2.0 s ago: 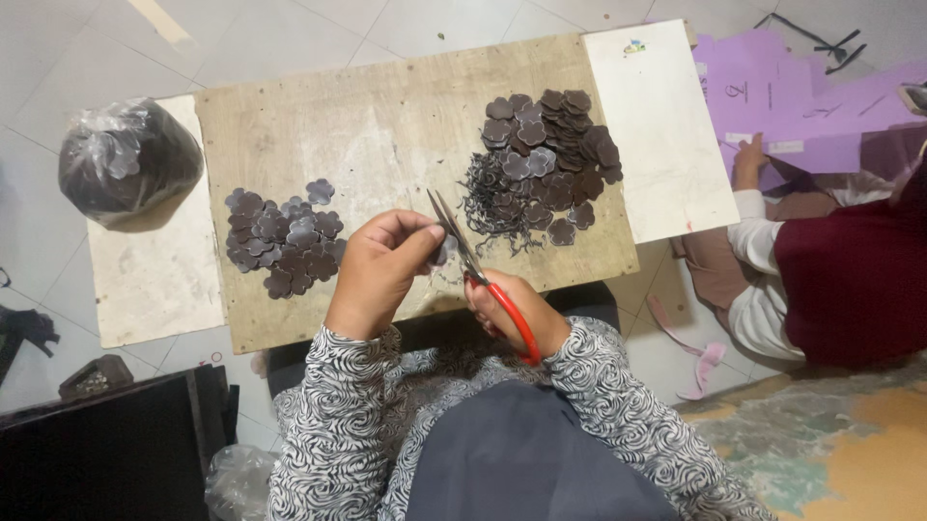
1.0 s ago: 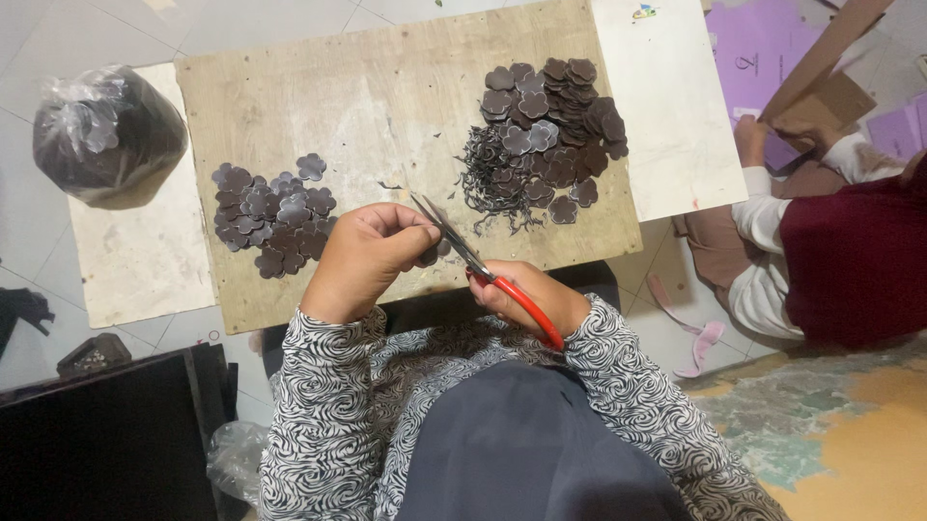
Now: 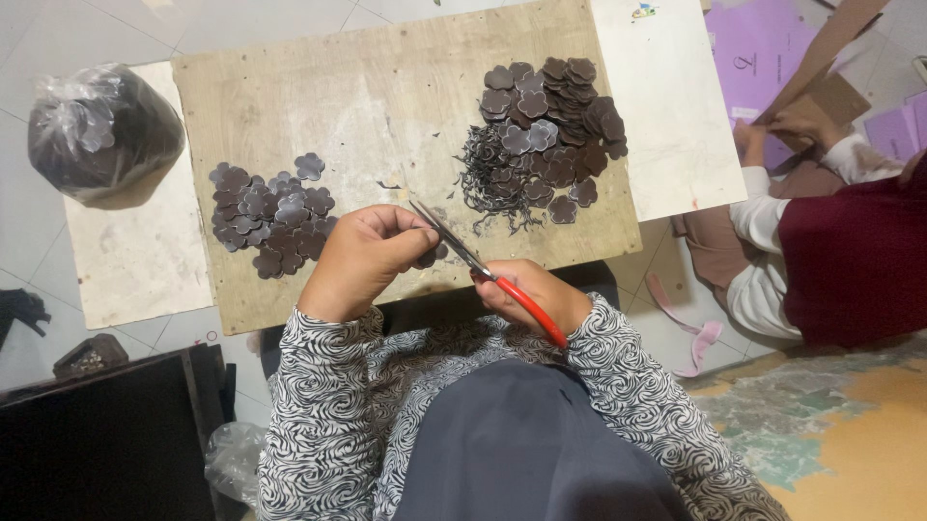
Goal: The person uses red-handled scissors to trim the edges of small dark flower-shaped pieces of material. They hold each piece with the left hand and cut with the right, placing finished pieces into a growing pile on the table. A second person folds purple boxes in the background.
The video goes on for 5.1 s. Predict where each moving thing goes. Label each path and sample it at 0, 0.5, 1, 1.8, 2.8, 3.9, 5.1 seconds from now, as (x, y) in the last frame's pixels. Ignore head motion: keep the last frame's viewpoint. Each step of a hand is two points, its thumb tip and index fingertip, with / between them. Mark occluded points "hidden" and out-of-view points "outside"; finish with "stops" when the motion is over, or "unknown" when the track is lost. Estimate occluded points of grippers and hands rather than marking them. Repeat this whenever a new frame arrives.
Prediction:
red-handled scissors: (478, 266) (501, 283) (551, 265) (652, 200) (606, 184) (604, 187) (578, 178)
dark flower-shaped piece: (430, 250) (445, 264) (415, 265) (277, 197) stops
pile of thin dark trimmings: (487, 179) (487, 179) (487, 179) (487, 179) (513, 182) (496, 172) (489, 173)
left hand: (428, 235)/(430, 238) (442, 247)/(446, 247) (406, 258)/(407, 246) (470, 269)/(399, 214) (542, 204)/(480, 150) (556, 216)/(557, 205) (545, 205)/(538, 191)
right hand: (480, 287)/(492, 305) (503, 312)/(514, 324) (546, 287)/(541, 307) (618, 211)/(628, 231) (591, 199)/(623, 185) (589, 200)/(622, 187) (577, 211)/(603, 184)

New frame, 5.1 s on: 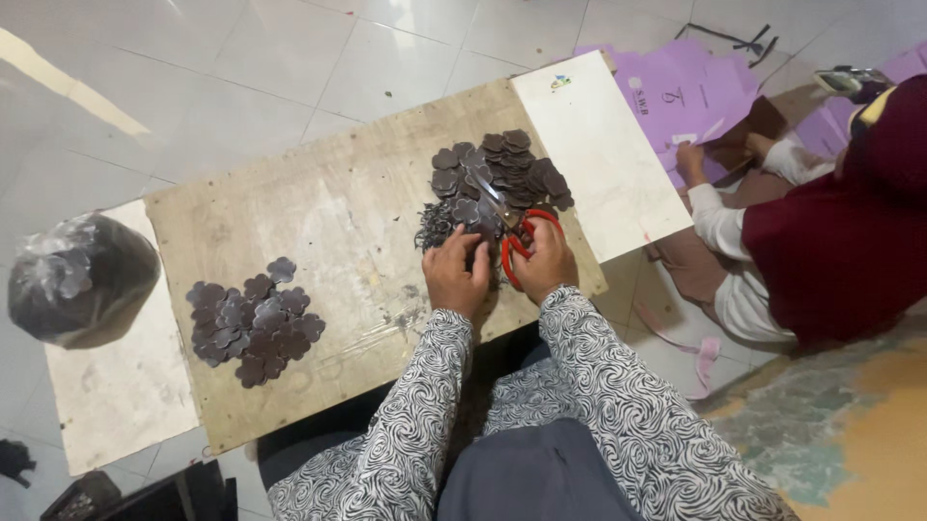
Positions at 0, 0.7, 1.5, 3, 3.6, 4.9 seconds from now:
red-handled scissors: (508, 220) (504, 208) (497, 216) (498, 221) (506, 219) (523, 237)
dark flower-shaped piece: hidden hidden (478, 232) (478, 232) (478, 232) (464, 266)
pile of thin dark trimmings: (439, 229) (445, 216) (457, 242) stops
left hand: (483, 246)/(475, 236) (478, 231)/(462, 208) (592, 319)/(592, 310) (577, 315)/(581, 288) (555, 303)/(544, 288) (447, 269)/(451, 266)
right hand: (514, 245)/(528, 220) (510, 236)/(524, 209) (506, 241)/(520, 211) (505, 246)/(519, 212) (509, 240)/(524, 219) (504, 253)/(497, 258)

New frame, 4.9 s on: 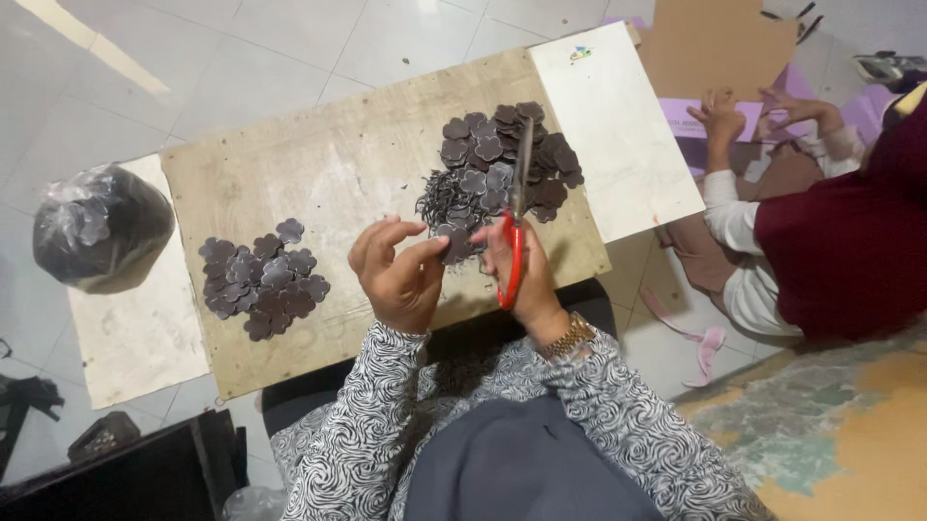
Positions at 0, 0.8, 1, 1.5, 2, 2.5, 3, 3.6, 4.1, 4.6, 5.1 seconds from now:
red-handled scissors: (516, 219) (468, 275) (434, 304) (431, 303) (433, 301) (435, 303) (434, 305) (436, 307) (430, 307) stops
dark flower-shaped piece: (455, 243) (389, 245) (387, 244) (396, 244) (399, 242) (399, 243) (398, 248) (402, 250) (396, 249) (392, 251) (387, 259)
left hand: (436, 245)/(439, 242) (380, 260)/(382, 247) (370, 258)/(377, 250) (389, 259)/(386, 252) (395, 260)/(396, 255) (392, 261)/(395, 256) (391, 263)/(390, 255) (396, 267)/(393, 259) (390, 265)/(390, 257) (383, 266)/(383, 258) (379, 271)/(376, 262)
right hand: (496, 232)/(490, 238) (441, 309)/(447, 285) (418, 342)/(416, 320) (427, 331)/(413, 318) (427, 321)/(411, 327) (430, 324)/(421, 334) (430, 325)/(427, 341) (434, 328)/(431, 339) (430, 338)/(423, 340) (428, 336)/(431, 346) (421, 338)/(428, 347)

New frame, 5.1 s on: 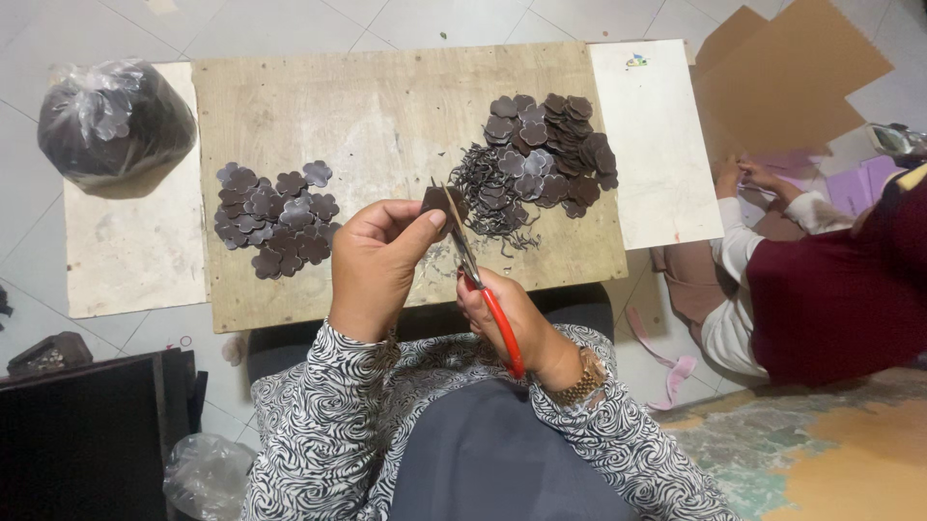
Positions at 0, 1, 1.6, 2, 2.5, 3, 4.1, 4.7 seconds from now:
dark flower-shaped piece: (440, 210) (444, 216) (426, 216) (440, 224) (452, 226) (450, 231) (465, 225) (454, 222)
left hand: (435, 218)/(431, 210) (448, 229)/(447, 226) (425, 217)/(425, 212) (437, 228)/(437, 228) (445, 226)/(449, 227) (444, 227)/(446, 225) (455, 224)/(457, 225) (443, 217)/(444, 217)
right hand: (468, 293)/(463, 307) (485, 289)/(466, 303) (474, 291)/(462, 296) (480, 288)/(449, 295) (496, 293)/(460, 307) (492, 291)/(461, 303) (476, 284)/(465, 295) (478, 287)/(467, 304)

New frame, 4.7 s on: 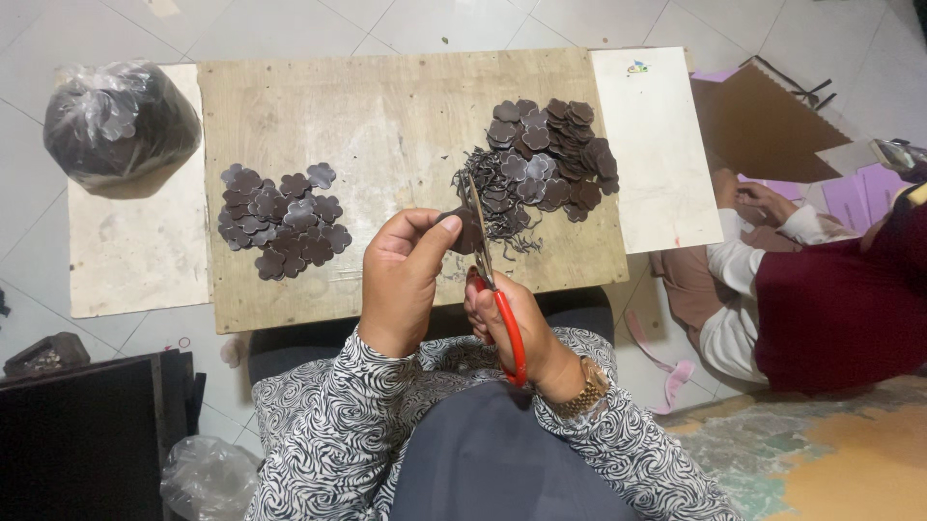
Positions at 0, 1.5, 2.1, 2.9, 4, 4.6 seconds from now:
dark flower-shaped piece: (461, 229) (435, 226) (438, 227) (435, 220) (445, 210) (456, 208)
left hand: (449, 223)/(451, 224) (433, 219)/(441, 223) (443, 221)/(448, 225) (435, 227)/(432, 208) (447, 213)/(441, 192) (457, 219)/(460, 230)

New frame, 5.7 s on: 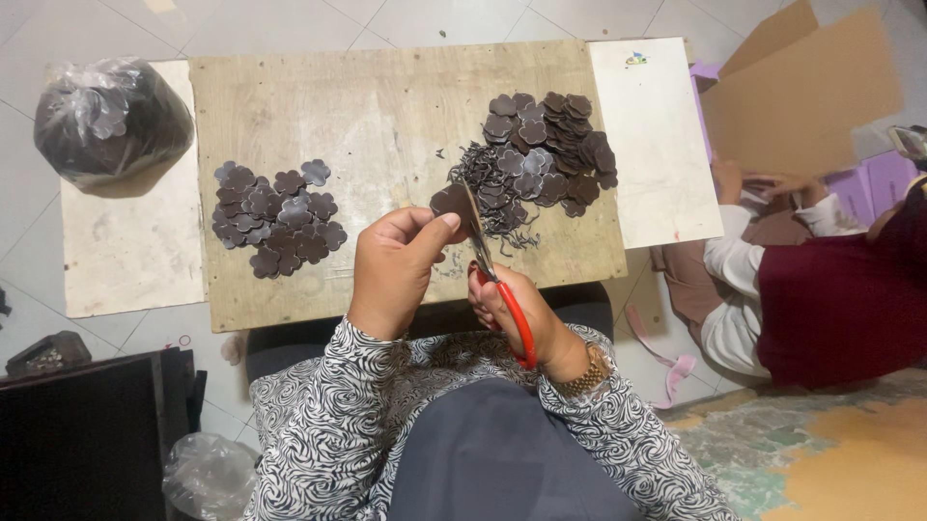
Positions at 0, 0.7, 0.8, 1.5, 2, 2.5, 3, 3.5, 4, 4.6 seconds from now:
dark flower-shaped piece: (452, 207) (451, 213) (451, 214) (450, 221) (459, 228) (460, 231) (471, 234) (471, 233) (462, 230) (441, 228)
left hand: (449, 219)/(453, 227) (448, 228)/(446, 235) (445, 227)/(445, 232) (450, 225)/(448, 221) (459, 235)/(458, 234) (453, 229)/(454, 228) (464, 237)/(465, 236) (466, 236)/(465, 238) (457, 230)/(456, 228) (438, 223)/(438, 219)
right hand: (488, 285)/(482, 304) (483, 294)/(476, 308) (482, 292)/(477, 309) (482, 297)/(468, 310) (498, 301)/(467, 311) (500, 305)/(464, 310) (501, 294)/(464, 299) (499, 288)/(476, 304) (491, 286)/(480, 307) (478, 303)/(464, 310)

